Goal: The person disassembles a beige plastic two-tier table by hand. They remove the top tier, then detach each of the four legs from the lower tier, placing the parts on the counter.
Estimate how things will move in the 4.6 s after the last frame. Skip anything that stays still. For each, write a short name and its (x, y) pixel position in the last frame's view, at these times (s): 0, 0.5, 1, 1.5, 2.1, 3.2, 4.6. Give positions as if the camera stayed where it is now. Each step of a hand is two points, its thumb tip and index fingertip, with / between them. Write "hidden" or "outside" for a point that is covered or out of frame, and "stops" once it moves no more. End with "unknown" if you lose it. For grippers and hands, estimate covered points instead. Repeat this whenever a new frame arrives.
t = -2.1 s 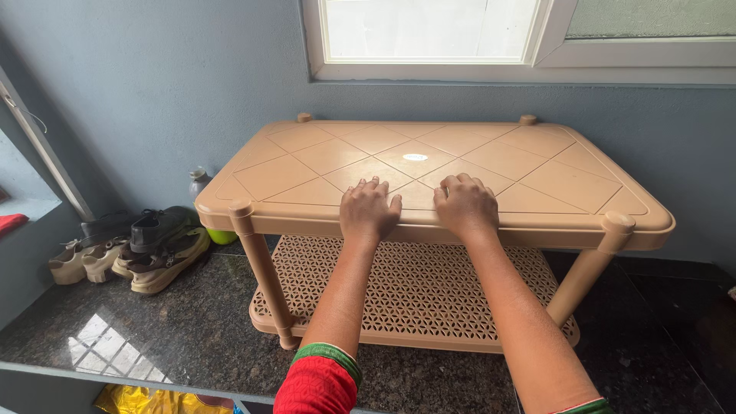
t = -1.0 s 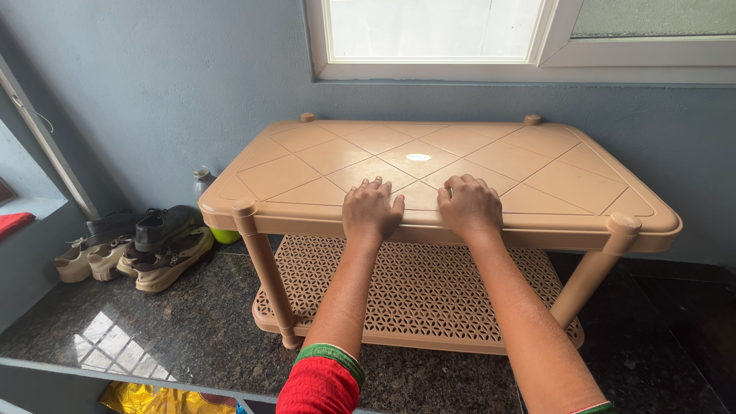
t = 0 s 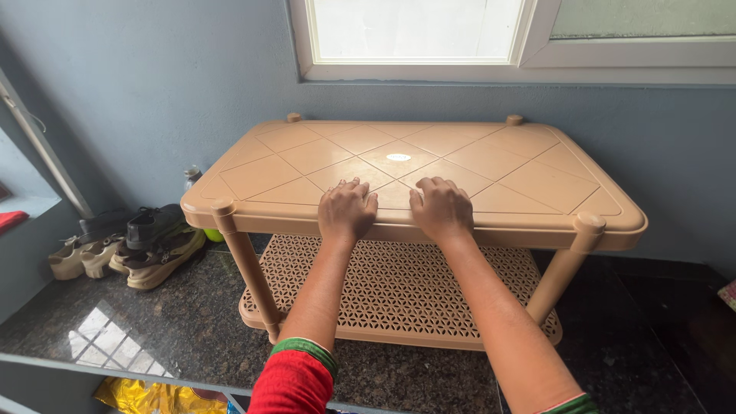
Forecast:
left hand: (373, 194)/(366, 186) (403, 199)/(388, 184) (493, 199)/(477, 186) (547, 224)/(536, 203) (551, 252)/(541, 203) (555, 255)/(539, 211) (550, 251)/(536, 206)
right hand: (414, 192)/(420, 189) (446, 209)/(458, 193) (540, 219)/(541, 205) (597, 254)/(609, 245) (593, 247)/(551, 231) (588, 245)/(538, 233) (602, 253)/(572, 237)

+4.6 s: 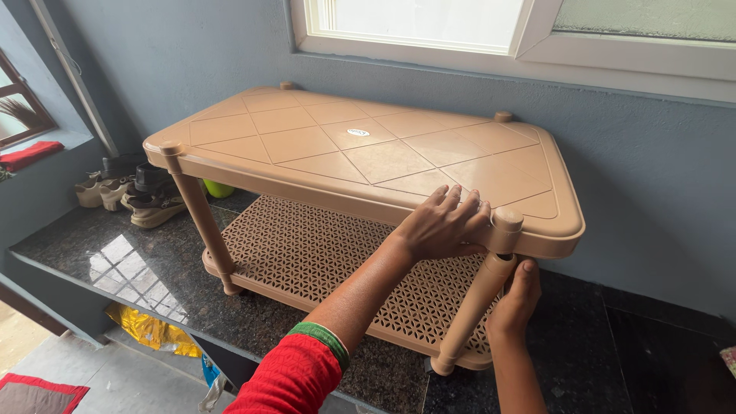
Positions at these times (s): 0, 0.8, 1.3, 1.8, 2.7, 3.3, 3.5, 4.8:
left hand: (485, 253)/(482, 204) (485, 250)/(486, 199) (419, 244)/(416, 191) (303, 238)/(295, 189) (182, 228)/(163, 188) (185, 209)/(175, 170) (176, 198)/(169, 160) (198, 171)/(199, 146)
right hand: (533, 264)/(517, 244) (493, 258)/(500, 237) (405, 228)/(424, 194) (301, 214)/(324, 184) (194, 213)/(211, 199) (230, 196)/(237, 186) (236, 192)/(239, 185) (253, 196)/(257, 186)

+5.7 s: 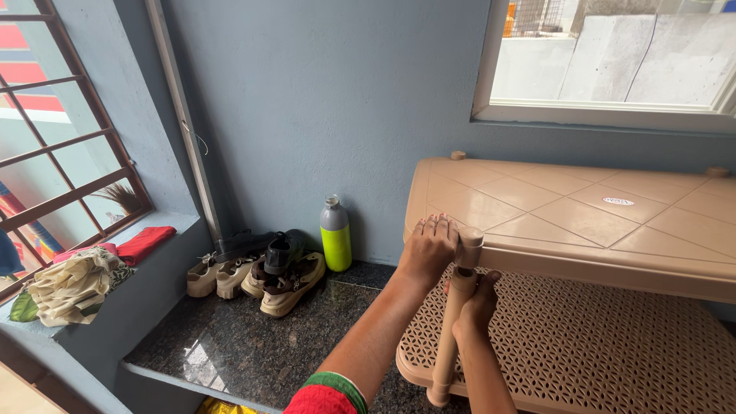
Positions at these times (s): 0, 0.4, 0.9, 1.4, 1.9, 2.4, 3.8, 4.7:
left hand: (442, 241)/(447, 219) (441, 238)/(446, 217) (436, 259)/(445, 223) (480, 258)/(478, 221) (512, 265)/(503, 220) (539, 295)/(526, 241) outside outside
right hand: (499, 273)/(461, 276) (491, 277)/(452, 278) (473, 282)/(459, 276) (512, 285)/(514, 277) (526, 283)/(543, 250) (558, 310)/(578, 274) outside outside

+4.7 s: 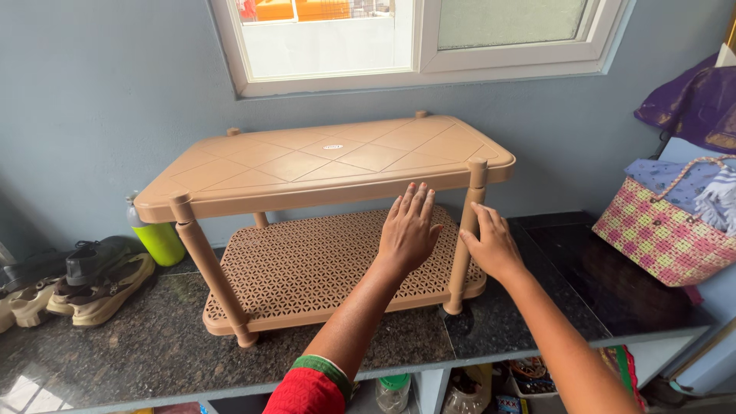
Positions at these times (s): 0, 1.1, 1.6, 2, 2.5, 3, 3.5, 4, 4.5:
beige plastic two-tier table: (336, 182) (330, 180) (338, 189) (327, 190) (338, 190) (341, 204) (326, 218) (333, 220) (340, 242)
left hand: (441, 225)/(428, 188) (482, 199)/(474, 161) (474, 198)/(483, 175) (466, 210)/(475, 185) (472, 209)/(479, 192) (468, 260)/(478, 240) (454, 317)/(474, 278) (434, 308)/(437, 268) (403, 368)/(418, 320)
right hand: (462, 232)/(476, 203) (488, 170)/(481, 172) (520, 179)/(494, 182) (493, 154)/(471, 157) (498, 162)/(478, 164) (521, 203)/(501, 203) (494, 234)/(463, 232) (470, 275)/(452, 277) (502, 277)/(494, 255)

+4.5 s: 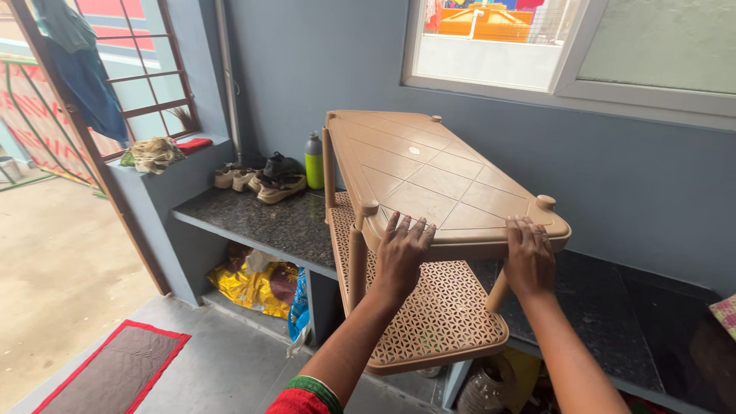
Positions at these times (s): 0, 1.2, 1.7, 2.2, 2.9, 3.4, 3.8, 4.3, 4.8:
beige plastic two-tier table: (414, 186) (472, 195) (476, 186) (455, 177) (439, 174) (434, 171) (437, 180) (435, 174) (428, 169)
left hand: (408, 246)/(430, 224) (424, 231)/(442, 212) (473, 226)/(497, 206) (424, 205)/(448, 188) (399, 210)/(423, 196) (373, 207)/(389, 191) (343, 194)/(358, 178) (330, 191)/(342, 175) (309, 179)/(320, 162)
right hand: (514, 240)/(510, 217) (526, 266)/(523, 238) (515, 249)/(517, 215) (528, 238)/(523, 219) (455, 243)/(460, 199) (423, 233)/(432, 207) (381, 227)/(390, 198) (352, 196)/(360, 181) (329, 188)/(335, 170)

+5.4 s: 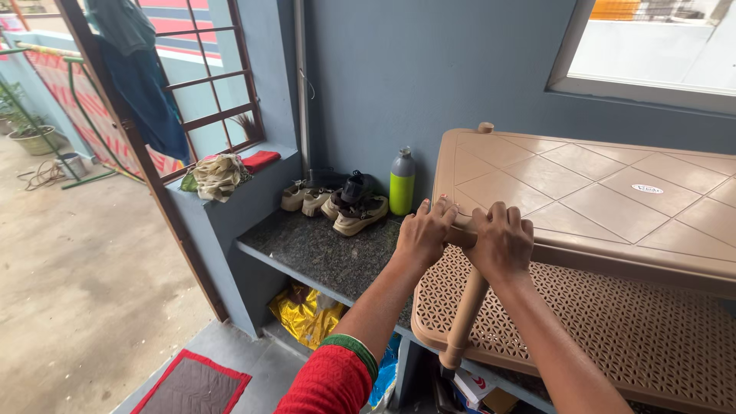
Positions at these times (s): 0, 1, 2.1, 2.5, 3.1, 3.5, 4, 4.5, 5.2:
beige plastic two-tier table: (615, 228) (593, 206) (606, 204) (609, 213) (609, 213) (601, 206) (600, 202) (593, 200) (580, 190)
left hand: (441, 240)/(453, 206) (434, 220)/(446, 186) (453, 203)/(450, 179) (466, 215)/(456, 193) (472, 220)/(465, 199) (474, 211)/(464, 193) (478, 211)/(470, 200) (480, 213)/(470, 209) (453, 196)/(472, 201)
right hand: (470, 240)/(478, 221) (470, 194)/(468, 178) (462, 177)/(467, 160) (497, 207)/(492, 214) (494, 206)/(487, 198) (493, 206)/(482, 200) (498, 206)/(489, 197) (497, 206)/(491, 198) (504, 211)/(487, 207)

